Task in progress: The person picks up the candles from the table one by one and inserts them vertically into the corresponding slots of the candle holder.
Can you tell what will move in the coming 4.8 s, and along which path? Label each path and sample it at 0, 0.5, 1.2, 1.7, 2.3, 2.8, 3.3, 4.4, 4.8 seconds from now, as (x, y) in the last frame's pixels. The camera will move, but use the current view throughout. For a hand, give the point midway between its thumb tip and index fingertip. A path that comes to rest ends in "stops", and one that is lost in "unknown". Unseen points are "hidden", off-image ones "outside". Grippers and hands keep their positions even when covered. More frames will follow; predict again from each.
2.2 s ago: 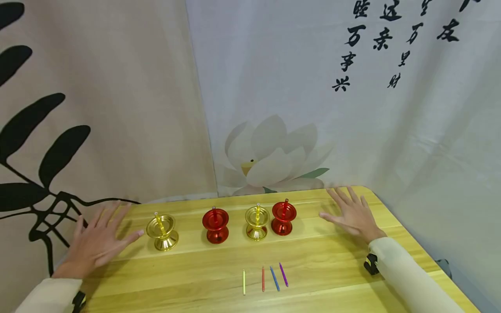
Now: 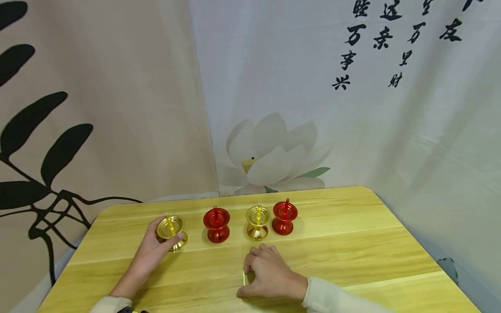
yellow candle: (244, 280) (237, 273) (235, 277) (223, 260) (208, 234) (193, 218) (183, 202) (175, 201) (174, 202)
gold candle holder: (172, 233) (178, 226) stops
left hand: (170, 224) (176, 218) (176, 218) stops
right hand: (237, 286) (233, 279) (237, 278) (226, 265) (209, 242) (192, 225) (180, 209) (172, 205) (171, 206)

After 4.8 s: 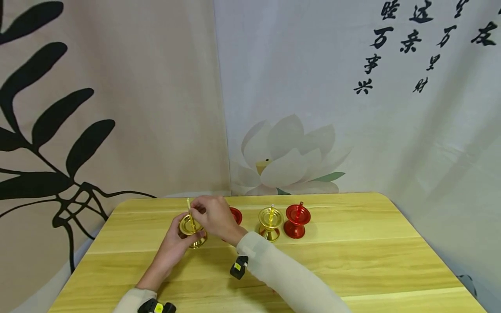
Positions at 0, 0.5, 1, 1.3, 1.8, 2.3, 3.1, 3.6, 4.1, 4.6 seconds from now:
red candle: (276, 283) (276, 283) (276, 283) (276, 283) (276, 283) (274, 280) (266, 278) (263, 281) (251, 262) (238, 232)
left hand: (193, 221) (191, 220) (189, 220) (185, 225) (199, 245) (223, 226) (226, 216) stops
right hand: (185, 209) (195, 215) (230, 236) (252, 251) (270, 278) (266, 286) (260, 286) (261, 285) (250, 267) (235, 237)

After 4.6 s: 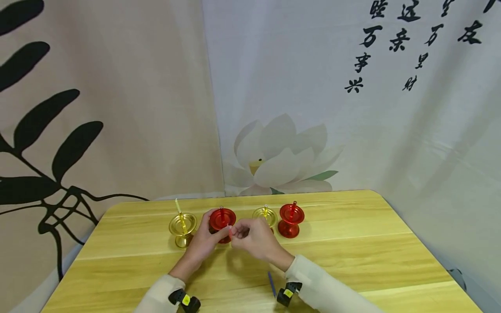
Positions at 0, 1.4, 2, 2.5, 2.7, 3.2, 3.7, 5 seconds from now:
red candle: (231, 233) (222, 203) stops
left hand: (219, 217) (221, 218) (221, 217) (219, 226) (220, 232) (238, 240) (254, 221) (259, 216)
right hand: (228, 238) (216, 203) (216, 204) (223, 205) (234, 212) (264, 245) (266, 282) (272, 285)

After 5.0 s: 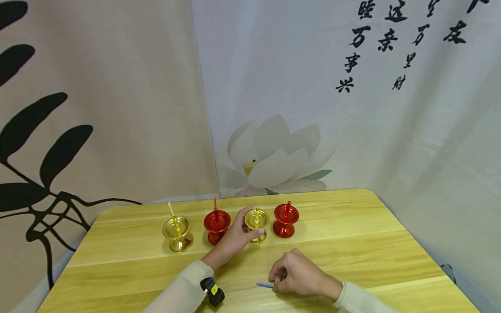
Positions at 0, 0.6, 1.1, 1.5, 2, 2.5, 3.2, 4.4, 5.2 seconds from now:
blue candle: (267, 285) (266, 261) (260, 231) (259, 210) (257, 196) (255, 199) stops
left hand: (253, 217) (252, 217) (251, 217) (250, 216) (250, 216) (251, 216) (250, 216) (246, 216) (267, 235)
right hand: (267, 286) (267, 265) (259, 236) (254, 216) (251, 202) (250, 202) (249, 203) (274, 240) (281, 278)

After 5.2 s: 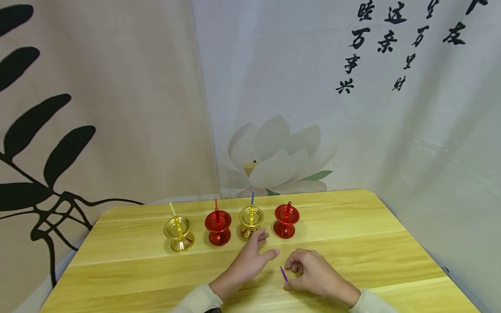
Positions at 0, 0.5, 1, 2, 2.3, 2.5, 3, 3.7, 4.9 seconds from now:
purple candle: (285, 276) (286, 278) (286, 278) (300, 248) (303, 230) (302, 220) (297, 200) (291, 196) (292, 197)
left hand: (267, 236) (279, 217) (281, 213) (283, 214) (283, 213) (283, 213) (283, 213) (283, 214) (278, 229)
right hand: (280, 278) (284, 278) (286, 278) (300, 254) (301, 237) (299, 228) (292, 206) (287, 200) (286, 200)

